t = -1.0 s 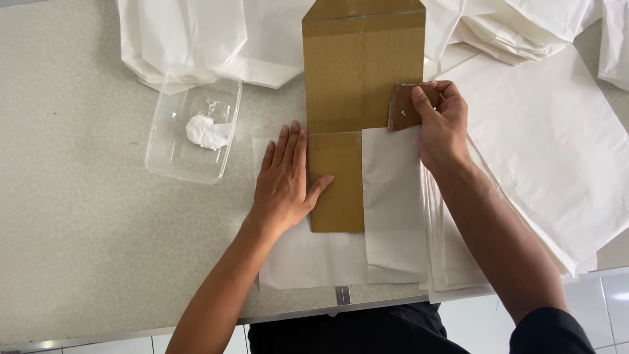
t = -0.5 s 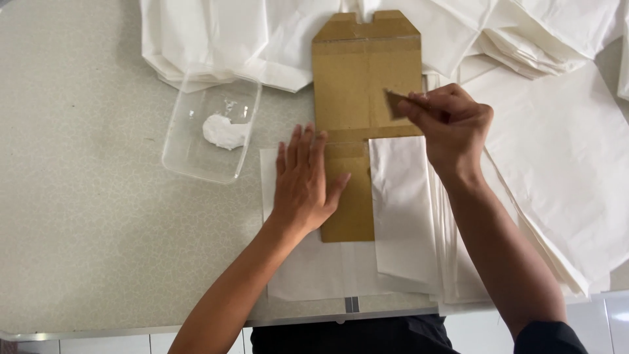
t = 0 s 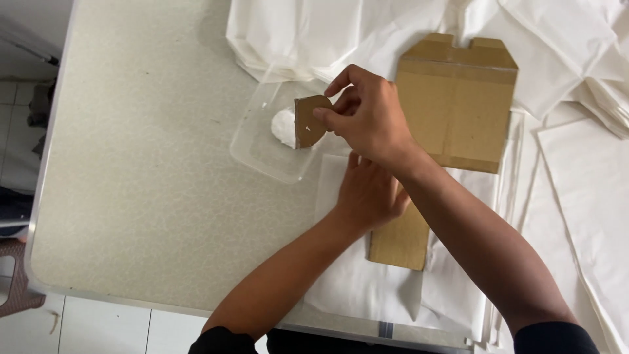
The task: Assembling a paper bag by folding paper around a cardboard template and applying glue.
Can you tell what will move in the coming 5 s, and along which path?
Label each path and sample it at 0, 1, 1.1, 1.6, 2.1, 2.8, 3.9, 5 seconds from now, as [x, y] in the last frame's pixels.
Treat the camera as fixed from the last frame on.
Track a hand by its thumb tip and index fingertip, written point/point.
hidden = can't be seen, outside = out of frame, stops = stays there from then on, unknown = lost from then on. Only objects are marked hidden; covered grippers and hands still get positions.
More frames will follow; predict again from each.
small brown cardboard glue spreader: [312, 120] [296, 101] [311, 97] [464, 201] [451, 242] [454, 257] [448, 271] [461, 287]
left hand: [412, 185]/[402, 155] [399, 185]/[405, 157] [416, 185]/[402, 154] [425, 191]/[412, 145] [429, 181]/[410, 132] [431, 182]/[410, 134] stops
right hand: [323, 118]/[329, 99] [307, 93]/[317, 81] [327, 92]/[337, 81] [486, 195]/[500, 177] [461, 241]/[476, 221] [460, 259]/[477, 242] [467, 266]/[459, 245] [468, 275]/[466, 256]

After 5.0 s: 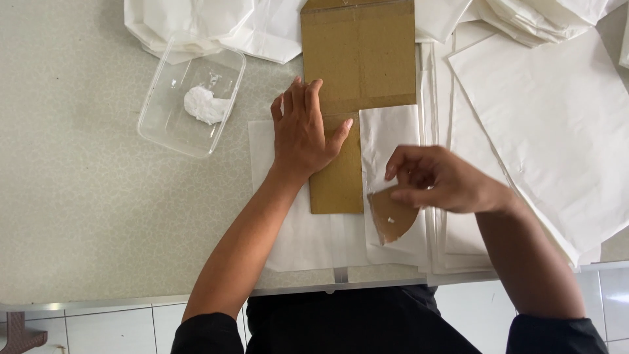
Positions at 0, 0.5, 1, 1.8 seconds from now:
small brown cardboard glue spreader: [392, 213] [394, 203] [375, 245] [384, 226]
right hand: [394, 200]/[392, 183] [402, 195]/[397, 179] [377, 243]/[375, 231] [384, 225]/[389, 209]

